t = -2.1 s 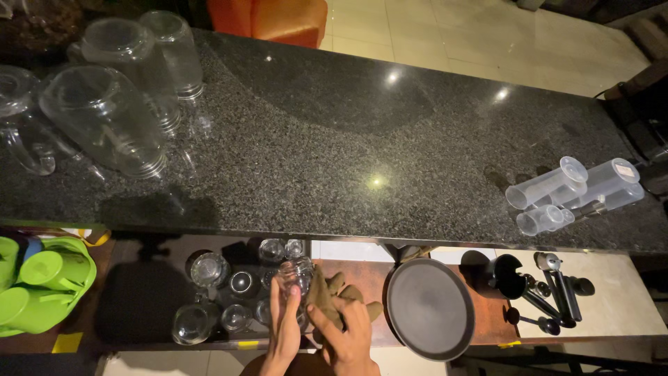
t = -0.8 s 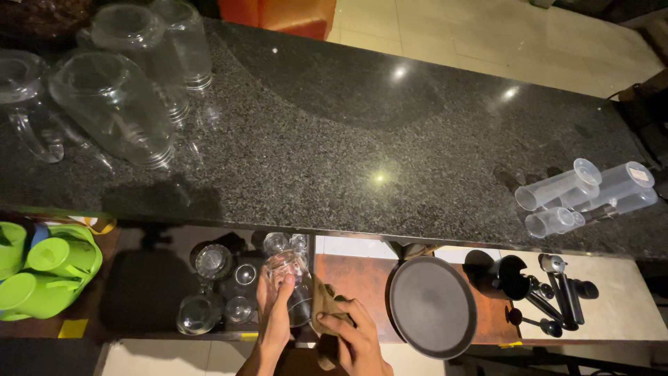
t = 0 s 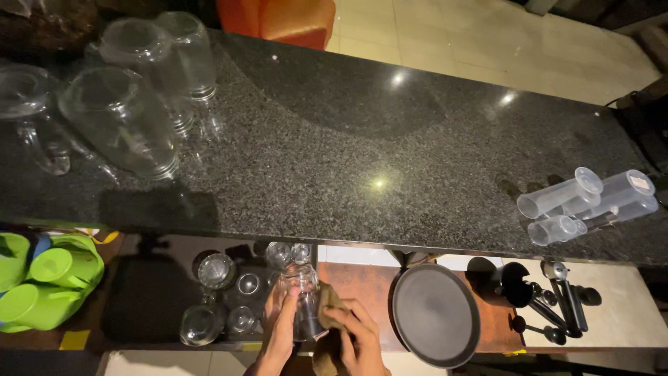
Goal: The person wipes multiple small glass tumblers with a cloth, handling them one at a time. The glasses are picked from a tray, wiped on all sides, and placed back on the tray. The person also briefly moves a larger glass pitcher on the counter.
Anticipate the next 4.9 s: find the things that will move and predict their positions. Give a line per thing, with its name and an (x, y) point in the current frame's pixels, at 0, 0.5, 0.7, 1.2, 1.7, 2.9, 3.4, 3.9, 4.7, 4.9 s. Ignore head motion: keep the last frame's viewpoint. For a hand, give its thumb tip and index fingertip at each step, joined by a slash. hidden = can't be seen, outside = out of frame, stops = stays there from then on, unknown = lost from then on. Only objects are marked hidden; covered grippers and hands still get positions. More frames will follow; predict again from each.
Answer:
small clear glass tumbler: (304, 299) (316, 301) (320, 305) (304, 289) (314, 298) (303, 299) (314, 306) (301, 301) stops
olive-brown cloth: (330, 316) (337, 299) (337, 293) (335, 291) (334, 293) (335, 308) (340, 315) (333, 333) (331, 322) (330, 327)
left hand: (294, 289)/(301, 279) (312, 293)/(306, 276) (310, 295)/(309, 287) (288, 284)/(297, 274) (316, 298)/(310, 282) (296, 289)/(299, 281) (317, 305)/(296, 278) (304, 295)/(297, 275) (298, 290)/(297, 274) (295, 290)/(295, 274)
right hand: (344, 329)/(328, 310) (347, 318)/(335, 297) (351, 307)/(338, 285) (336, 344)/(321, 323) (341, 317)/(330, 293) (336, 349)/(324, 335) (349, 334)/(337, 316) (345, 345)/(333, 332) (342, 332)/(328, 317) (339, 343)/(327, 325)

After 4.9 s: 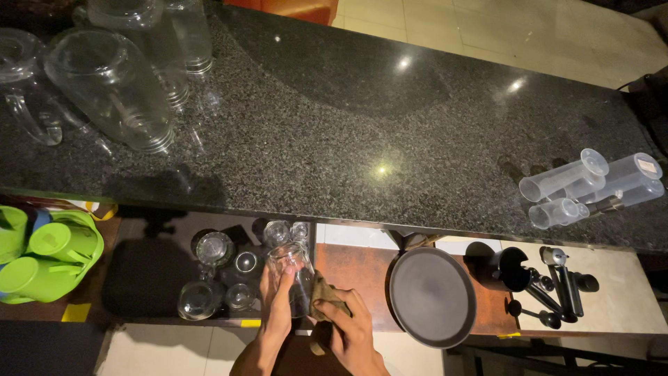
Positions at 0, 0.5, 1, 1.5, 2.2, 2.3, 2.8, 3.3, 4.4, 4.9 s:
small clear glass tumbler: (293, 278) (310, 285) (290, 280) (309, 280) (309, 288) (306, 288) (303, 284) (295, 275) (305, 272) (303, 285)
olive-brown cloth: (324, 303) (331, 279) (320, 297) (329, 284) (331, 291) (330, 291) (331, 301) (328, 278) (329, 288) (330, 295)
left hand: (289, 267)/(290, 252) (311, 278)/(310, 261) (286, 271)/(283, 252) (313, 280)/(309, 262) (307, 279)/(308, 262) (302, 279)/(301, 258) (303, 275)/(299, 256) (295, 265)/(289, 250) (305, 271)/(300, 261) (294, 270)/(293, 260)
right hand: (332, 319)/(320, 301) (337, 294)/(326, 273) (333, 312)/(320, 294) (338, 299)/(327, 278) (344, 290)/(330, 271) (342, 294)/(329, 277) (344, 308)/(331, 290) (328, 323)/(316, 309) (325, 331)/(310, 300) (342, 312)/(327, 289)

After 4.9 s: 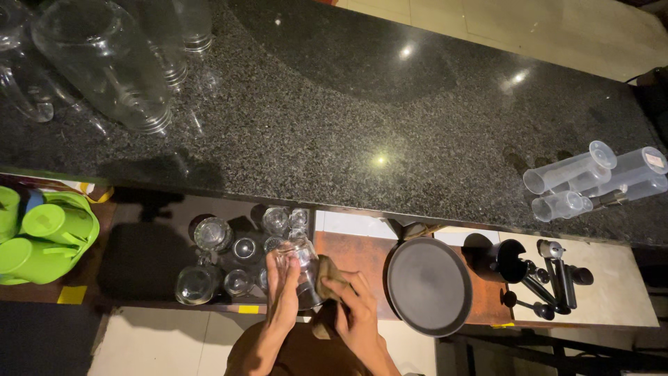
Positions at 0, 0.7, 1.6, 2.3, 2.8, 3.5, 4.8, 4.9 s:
olive-brown cloth: (329, 284) (330, 280) (332, 274) (331, 271) (327, 264) (328, 265) (330, 275) (327, 279)
left hand: (293, 259)/(292, 248) (315, 276)/(301, 248) (308, 271)/(306, 250) (306, 266)/(304, 246) (304, 265)/(303, 246) (299, 268)/(303, 246) (290, 258)/(302, 240) (283, 255)/(296, 238)
right hand: (340, 301)/(326, 278) (341, 293)/(328, 273) (341, 286)/(329, 264) (330, 298)/(319, 267) (332, 286)/(320, 259) (340, 271)/(326, 253) (339, 290)/(328, 271) (339, 296)/(326, 278)

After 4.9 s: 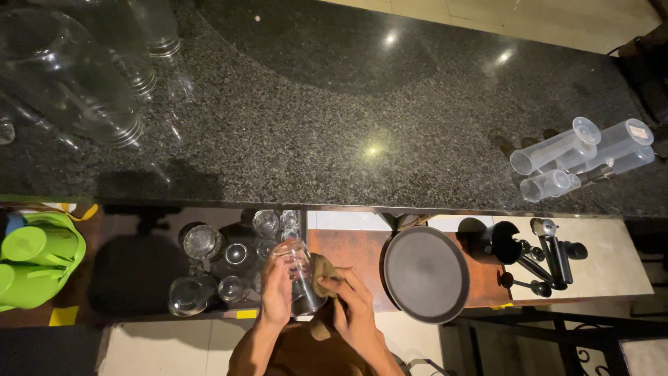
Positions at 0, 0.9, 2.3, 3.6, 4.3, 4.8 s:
small clear glass tumbler: (300, 276) (288, 277) (304, 280) (288, 272) (284, 272) (298, 284)
olive-brown cloth: (324, 280) (316, 282) (319, 273) (315, 284) (311, 282) (311, 267)
left hand: (278, 259)/(291, 240) (274, 256)/(282, 246) (305, 269)/(298, 249) (282, 265)/(281, 251) (284, 267)/(276, 252) (292, 272)/(289, 256)
right hand: (337, 297)/(322, 279) (323, 311)/(314, 290) (328, 288)/(317, 265) (325, 304)/(314, 283) (311, 317)/(297, 287) (317, 295)/(306, 271)

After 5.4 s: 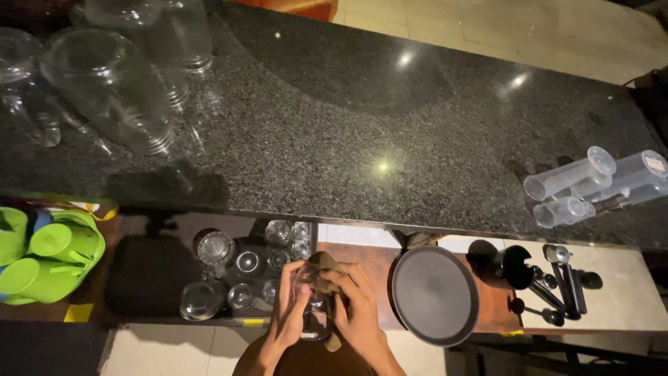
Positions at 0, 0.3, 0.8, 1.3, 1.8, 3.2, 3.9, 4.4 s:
small clear glass tumbler: (311, 298) (306, 286) (303, 285) (302, 288) (300, 284) (305, 288) (339, 287) (352, 283)
olive-brown cloth: (327, 278) (325, 277) (328, 288) (326, 286) (330, 294) (337, 293) (360, 288) (381, 298)
left hand: (308, 284)/(307, 264) (311, 279)/(297, 257) (305, 270)/(298, 257) (297, 270)/(293, 258) (296, 269)/(294, 256) (298, 270)/(293, 256) (343, 280)/(330, 261) (345, 268)/(336, 254)
right hand: (338, 294)/(327, 273) (335, 296)/(326, 272) (339, 308)/(327, 287) (338, 304)/(325, 289) (335, 323)/(324, 304) (347, 316)/(342, 294) (364, 309)/(361, 285) (387, 325)/(382, 307)

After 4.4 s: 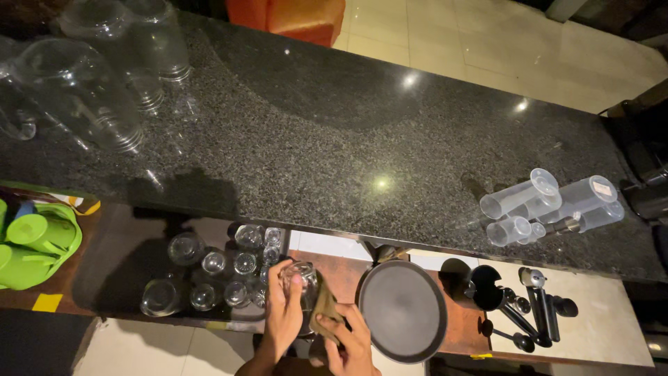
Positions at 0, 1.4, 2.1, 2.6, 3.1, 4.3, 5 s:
small clear glass tumbler: (303, 292) (319, 310) (319, 313) (332, 314) (318, 303) (323, 302) (340, 312)
olive-brown cloth: (325, 309) (342, 318) (343, 329) (352, 314) (341, 318) (347, 320) (366, 310)
left hand: (296, 277)/(291, 263) (319, 299)/(309, 280) (320, 298)/(315, 278) (337, 303)/(331, 291) (313, 288)/(307, 278) (323, 295)/(321, 284) (333, 304)/(329, 284)
right hand: (329, 337)/(324, 318) (347, 331)/(341, 313) (348, 337)/(345, 322) (355, 326)/(352, 308) (346, 330)/(342, 314) (351, 338)/(346, 320) (364, 320)/(362, 302)

